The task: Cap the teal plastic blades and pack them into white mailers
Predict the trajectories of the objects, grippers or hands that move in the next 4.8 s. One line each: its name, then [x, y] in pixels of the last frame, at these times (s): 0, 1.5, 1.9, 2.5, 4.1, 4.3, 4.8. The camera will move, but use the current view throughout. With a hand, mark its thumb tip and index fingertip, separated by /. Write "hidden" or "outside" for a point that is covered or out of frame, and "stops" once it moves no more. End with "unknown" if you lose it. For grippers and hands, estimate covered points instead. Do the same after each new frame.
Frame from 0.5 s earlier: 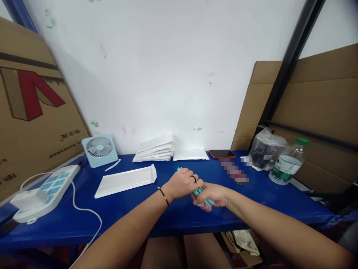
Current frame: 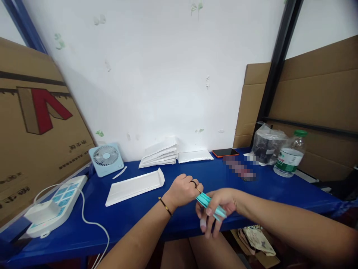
bundle of teal plastic blades: [205, 201] [203, 171] hidden hidden hidden hidden hidden
white padded mailer: [135, 187] [182, 176] [180, 174] [185, 156] [158, 143] stops
left hand: [197, 188]/[196, 190] [187, 183]/[191, 170] [189, 178]/[194, 158] [189, 159]/[188, 142] [149, 147]/[142, 145] [156, 154]/[149, 150] [168, 156]/[156, 144]
right hand: [208, 215]/[203, 217] [212, 170]/[208, 170] unknown

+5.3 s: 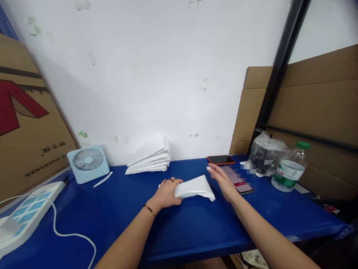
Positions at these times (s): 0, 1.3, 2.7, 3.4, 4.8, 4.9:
white padded mailer: [190, 188] [190, 173] [119, 187] [111, 206] stops
teal plastic blade: hidden hidden [169, 193] [180, 197] [186, 179] [185, 179]
left hand: [181, 200]/[184, 183] [176, 163]/[186, 157] [98, 194]/[115, 176] [171, 196]/[171, 198] [180, 181]/[178, 182] [179, 180]/[178, 179]
right hand: [210, 171]/[207, 165] [201, 175]/[197, 179] [201, 172]/[204, 180] [194, 183]/[195, 185] [198, 179]/[199, 180] [199, 177]/[200, 178]

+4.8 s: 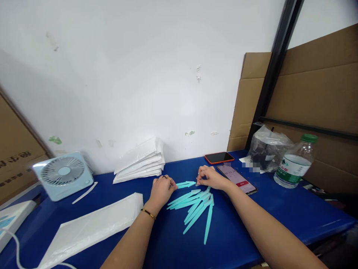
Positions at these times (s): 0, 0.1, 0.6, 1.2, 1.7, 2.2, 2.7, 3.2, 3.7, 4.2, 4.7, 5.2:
left hand: [176, 187]/[175, 188] [175, 186]/[174, 185] [183, 195]/[181, 197] [178, 187]/[176, 188] [177, 189]/[175, 190] [182, 194]/[179, 195] [185, 201]/[181, 203] [177, 193]/[176, 194] [181, 191]/[181, 185] [180, 191]/[180, 193] [190, 201]/[187, 201] [184, 197]/[180, 193]
right hand: [197, 184]/[199, 185] [198, 182]/[200, 182] [197, 194]/[197, 191] [199, 182]/[200, 181] [199, 185]/[202, 183] [202, 192]/[204, 189] [203, 197]/[203, 195] [204, 184]/[206, 183] [213, 195]/[213, 191] [203, 186]/[205, 186] [207, 199]/[206, 197] [203, 187]/[204, 186]

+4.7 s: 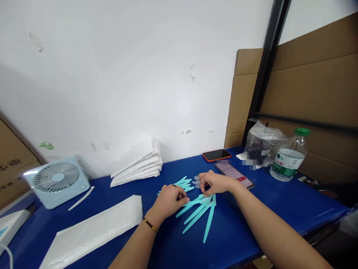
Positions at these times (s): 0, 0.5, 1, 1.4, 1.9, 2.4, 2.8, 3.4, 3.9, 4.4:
teal plastic blade: [210, 220] [210, 220] [210, 220] [210, 220] [210, 220] [210, 220] [207, 220] [188, 187] [179, 177] [179, 177]
teal plastic blade: [196, 217] [196, 217] [196, 217] [196, 217] [196, 217] [189, 198] hidden hidden hidden hidden
teal plastic blade: [196, 212] [196, 212] [196, 212] [193, 201] [184, 192] hidden hidden hidden hidden hidden
teal plastic blade: [187, 205] [187, 205] [184, 190] hidden hidden hidden hidden hidden hidden hidden
clear plastic blade cap: hidden [215, 200] [215, 200] [215, 200] [215, 200] [215, 200] [213, 202] [197, 182] [197, 172] [195, 169]
left hand: [189, 200]/[186, 201] [183, 197]/[179, 193] [178, 194]/[175, 193] [190, 204]/[187, 203] [177, 194]/[175, 190] [182, 201]/[182, 203] [178, 197]/[180, 193] [182, 187]/[182, 196] [173, 180]/[174, 185] [173, 180]/[174, 185]
right hand: [206, 197]/[205, 195] [201, 186]/[202, 185] [203, 185]/[205, 183] [204, 201]/[206, 199] [204, 188]/[205, 185] [202, 194]/[204, 192] [216, 206]/[212, 199] [200, 181]/[201, 182] [201, 171]/[197, 169] [199, 165]/[201, 169]

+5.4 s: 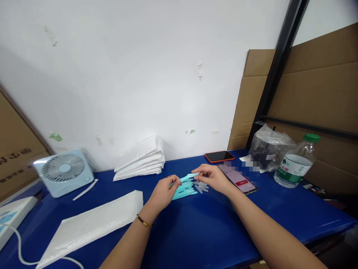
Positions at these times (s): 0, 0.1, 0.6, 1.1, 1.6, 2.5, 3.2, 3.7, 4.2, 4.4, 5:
left hand: [180, 180]/[181, 187] [180, 180]/[180, 178] [193, 209]/[191, 194] [180, 193]/[183, 197] [180, 190]/[183, 190] [179, 193]/[179, 193] [179, 193]/[178, 194] [185, 199]/[182, 200] [184, 199]/[181, 199] [183, 195]/[180, 196] [180, 189]/[180, 186]
right hand: [195, 178]/[193, 174] [199, 177]/[195, 174] [195, 176]/[194, 175] [203, 186]/[202, 186] [194, 187]/[193, 187] [208, 185]/[206, 187] [199, 189]/[199, 189] [214, 199]/[211, 194] [208, 188]/[206, 187] [206, 190]/[204, 188] [197, 183]/[196, 182]

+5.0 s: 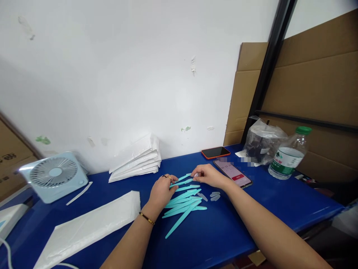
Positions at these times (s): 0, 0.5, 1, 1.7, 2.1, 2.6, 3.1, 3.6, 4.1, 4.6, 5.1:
clear plastic blade cap: [202, 197] [201, 194] [198, 184] hidden hidden hidden hidden hidden hidden hidden hidden
clear plastic blade cap: [215, 198] [215, 198] [215, 198] [215, 198] [215, 198] [215, 198] [208, 191] [200, 190] hidden hidden hidden
left hand: [177, 187]/[177, 184] [181, 194]/[177, 196] [177, 188]/[176, 190] [182, 193]/[181, 189] [181, 196]/[181, 196] [185, 197]/[182, 194] [185, 208]/[181, 206] [183, 198]/[180, 199] [183, 194]/[181, 196] [184, 203]/[182, 200] [177, 189]/[179, 191]
right hand: [194, 180]/[193, 179] [205, 196]/[203, 195] [206, 185]/[204, 187] [207, 187]/[205, 185] [207, 188]/[205, 189] [212, 198]/[208, 192] [211, 196]/[211, 193] [206, 194]/[204, 192] [202, 193]/[200, 191] [203, 178]/[201, 176] [201, 175]/[199, 176]

